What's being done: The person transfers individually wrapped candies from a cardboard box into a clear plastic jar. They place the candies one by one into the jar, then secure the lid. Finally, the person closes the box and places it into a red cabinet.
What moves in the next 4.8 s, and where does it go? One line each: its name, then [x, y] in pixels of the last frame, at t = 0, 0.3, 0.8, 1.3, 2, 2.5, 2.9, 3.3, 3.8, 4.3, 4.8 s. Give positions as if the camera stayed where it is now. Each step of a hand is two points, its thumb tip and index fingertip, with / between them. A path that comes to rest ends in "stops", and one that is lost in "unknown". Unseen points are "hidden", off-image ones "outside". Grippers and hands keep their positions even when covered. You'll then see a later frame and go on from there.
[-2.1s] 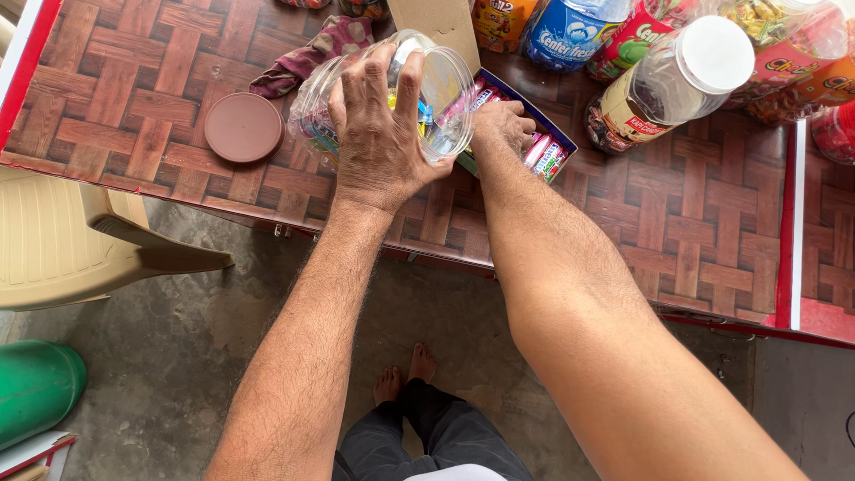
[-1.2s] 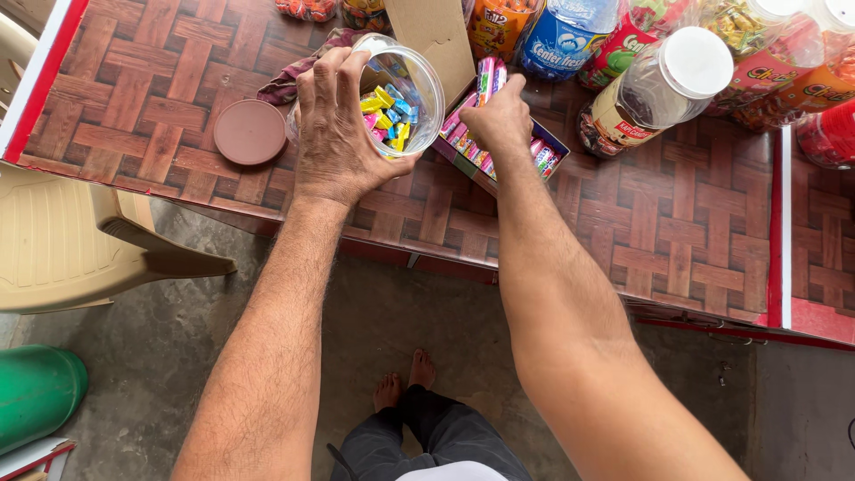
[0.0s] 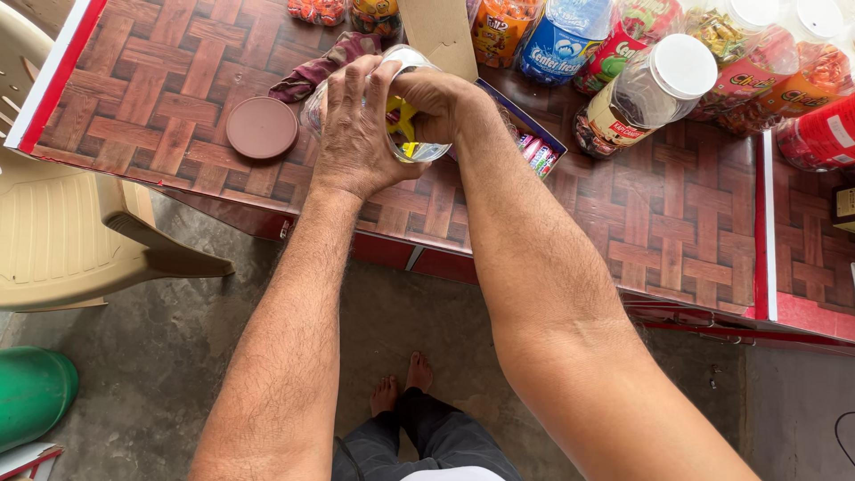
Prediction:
few pink Mentos rolls: hidden hidden hidden hidden hidden hidden [483, 120] [473, 115] [462, 116] [456, 86] hidden
left hand: [419, 164]/[397, 59] [420, 159]/[393, 54] [425, 159]/[407, 56] [446, 152]/[430, 59] [448, 155]/[430, 61] [446, 151]/[423, 57] [438, 150]/[416, 55] [435, 154]/[416, 57] [428, 156]/[405, 57] [420, 158]/[392, 58] [416, 166]/[389, 66]
right hand: [367, 89]/[368, 96] [381, 90]/[380, 85] [382, 85]/[393, 92] [473, 145]/[531, 134] [462, 146]/[511, 144] [441, 133]/[494, 113] [431, 137]/[466, 112] [433, 135]/[464, 104] [440, 136]/[480, 108] [463, 112]/[461, 60] [378, 125]/[376, 94]

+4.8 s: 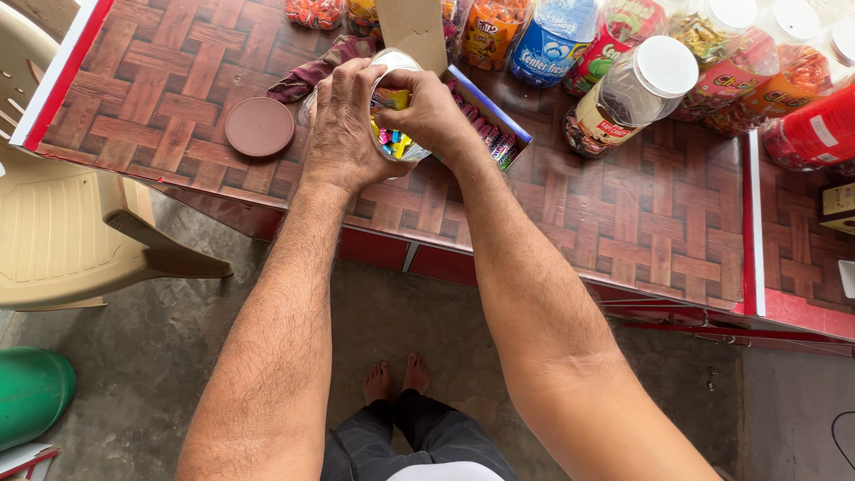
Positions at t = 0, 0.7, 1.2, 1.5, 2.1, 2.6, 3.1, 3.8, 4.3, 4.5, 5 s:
clear plastic candy jar: [371, 112] [373, 114] [369, 108] [360, 113] [345, 119] [345, 125] [356, 125] [328, 126] [333, 112] stops
left hand: [411, 161]/[384, 63] [400, 164]/[373, 58] [400, 159]/[364, 57] [400, 149]/[348, 55] [383, 138]/[319, 48] [366, 145]/[307, 60] [377, 158]/[331, 51] [292, 75]/[292, 55] [444, 66]/[451, 49] [474, 113]/[468, 98] [471, 142]/[464, 124]
right hand: [374, 121]/[373, 91] [354, 129]/[346, 108] [358, 128]/[350, 115] [364, 94]/[352, 84] [349, 105]/[342, 97] [337, 111]/[329, 103] [338, 107]/[334, 100] [305, 82]/[307, 72] [443, 82]/[460, 83] [478, 124]/[491, 126] [481, 149]/[495, 143]

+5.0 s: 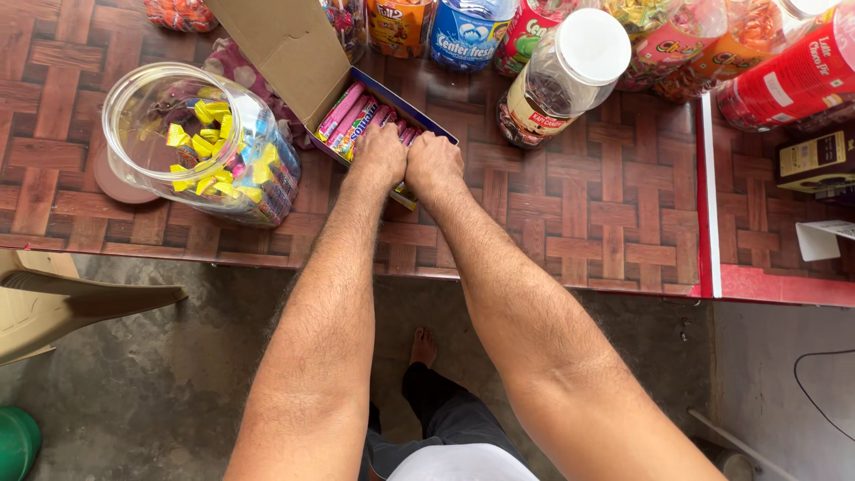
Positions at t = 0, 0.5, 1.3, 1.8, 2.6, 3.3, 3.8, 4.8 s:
handful of pink Mentos rolls: [381, 123] [382, 125] [382, 124] [380, 126] [366, 129] [377, 126] [362, 95] [176, 101]
left hand: [402, 147]/[393, 125] [397, 159]/[397, 149] [386, 130]/[368, 123] [377, 131]/[374, 141] [392, 122]/[378, 142] [370, 139]/[330, 110] [353, 106]/[344, 101] [146, 99]/[145, 94]
right hand: [412, 156]/[428, 145] [404, 153]/[415, 124] [390, 145]/[396, 138] [393, 137]/[398, 138] [389, 139]/[387, 144] [377, 138]/[393, 133] [366, 104]/[357, 107] [181, 102]/[171, 82]

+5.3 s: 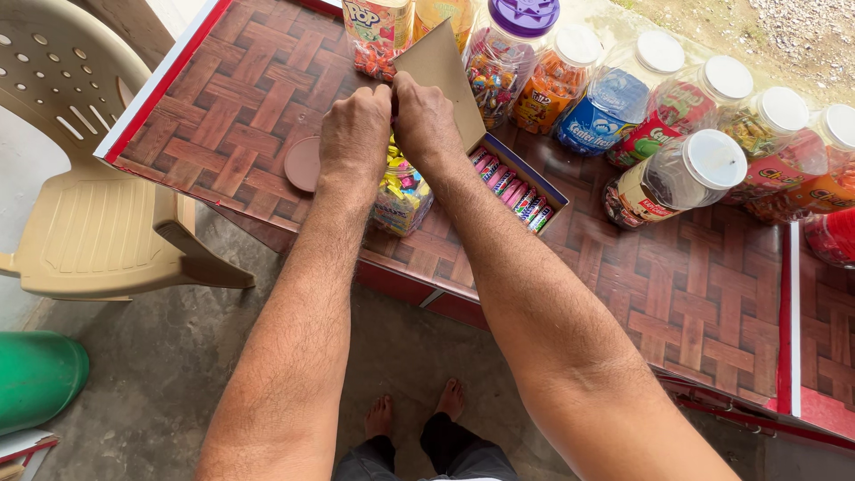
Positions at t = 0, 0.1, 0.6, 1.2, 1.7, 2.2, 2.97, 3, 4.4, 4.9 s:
clear plastic candy jar: [394, 179] [394, 179] [394, 179] [385, 173] [385, 173] [394, 160] stops
bunch of pink and rainbow Mentos rolls: hidden hidden hidden hidden hidden hidden [487, 166] [488, 167] [494, 151] [501, 141]
left hand: [379, 111]/[380, 102] [374, 114]/[379, 96] [378, 97]/[378, 94] [366, 125]/[356, 122] [363, 116]/[360, 114] [505, 102]/[505, 90] [483, 174]/[458, 163] [484, 174]/[457, 165] [490, 170]/[478, 141] [502, 165]/[479, 127]
right hand: [394, 106]/[398, 96] [394, 103]/[396, 95] [384, 101]/[397, 98] [382, 138]/[385, 137] [375, 104]/[374, 101] [514, 121]/[521, 124] [484, 185]/[496, 191] [482, 184]/[495, 191] [500, 173]/[511, 147] [514, 165]/[522, 124]

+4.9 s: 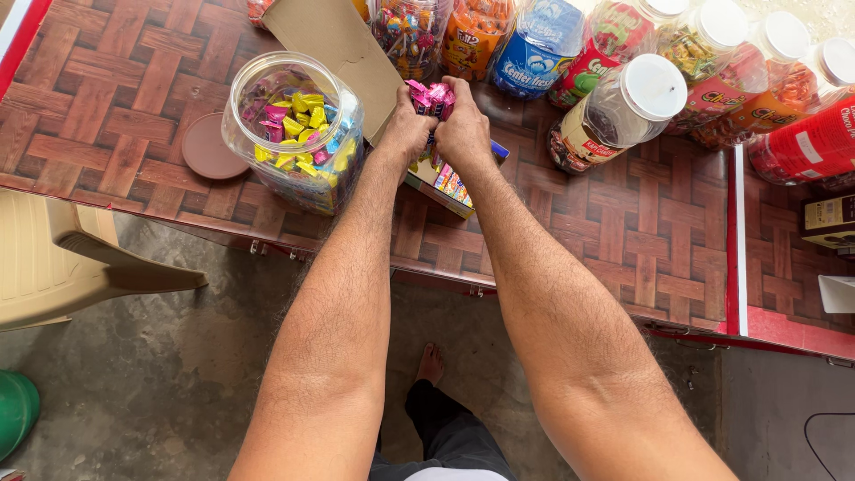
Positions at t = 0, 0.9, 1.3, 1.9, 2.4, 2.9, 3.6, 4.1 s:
bunch of pink and rainbow Mentos rolls: [430, 100] [435, 115] [442, 112] outside [279, 21] [324, 73] [278, 110] [281, 97]
left hand: [434, 129]/[406, 87] [423, 126]/[427, 104] [426, 118]/[427, 100] outside [214, 1]/outside [243, 27]/outside [249, 57]/outside [260, 62]/[253, 19]
right hand: [448, 126]/[450, 78] [450, 120]/[449, 110] [450, 106]/[453, 92] outside [303, 12]/[309, 4] [342, 49]/[347, 34] [286, 110]/[270, 95] [281, 116]/[283, 99]

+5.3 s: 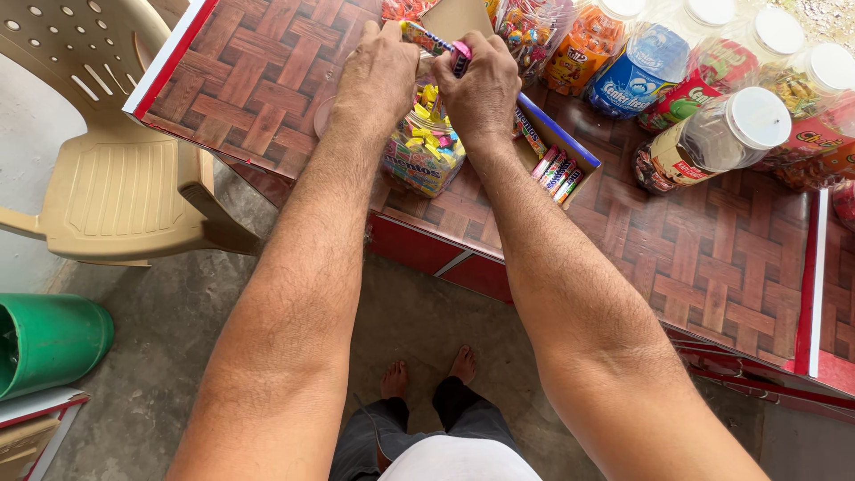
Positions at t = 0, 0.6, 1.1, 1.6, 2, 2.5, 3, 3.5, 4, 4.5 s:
bunch of pink and rainbow Mentos rolls: [441, 47] [442, 56] [447, 86] [429, 67] [418, 73] [419, 83] [413, 97] [407, 110] hidden hidden
left hand: [411, 69]/[406, 57] [404, 100]/[391, 74] [409, 109]/[392, 83] [403, 110]/[388, 86] [414, 95]/[394, 62] [408, 77]/[391, 41] [401, 81]/[381, 26] [399, 71]/[391, 36] [406, 66]/[399, 35] [401, 64]/[398, 42]
right hand: [451, 50]/[464, 54] [449, 63]/[450, 47] [458, 64]/[465, 62] [416, 90]/[425, 64] [413, 92]/[422, 61] [409, 92]/[411, 77] [400, 95]/[399, 93] [403, 132]/[396, 102] [409, 132]/[399, 96] [405, 103]/[410, 89]

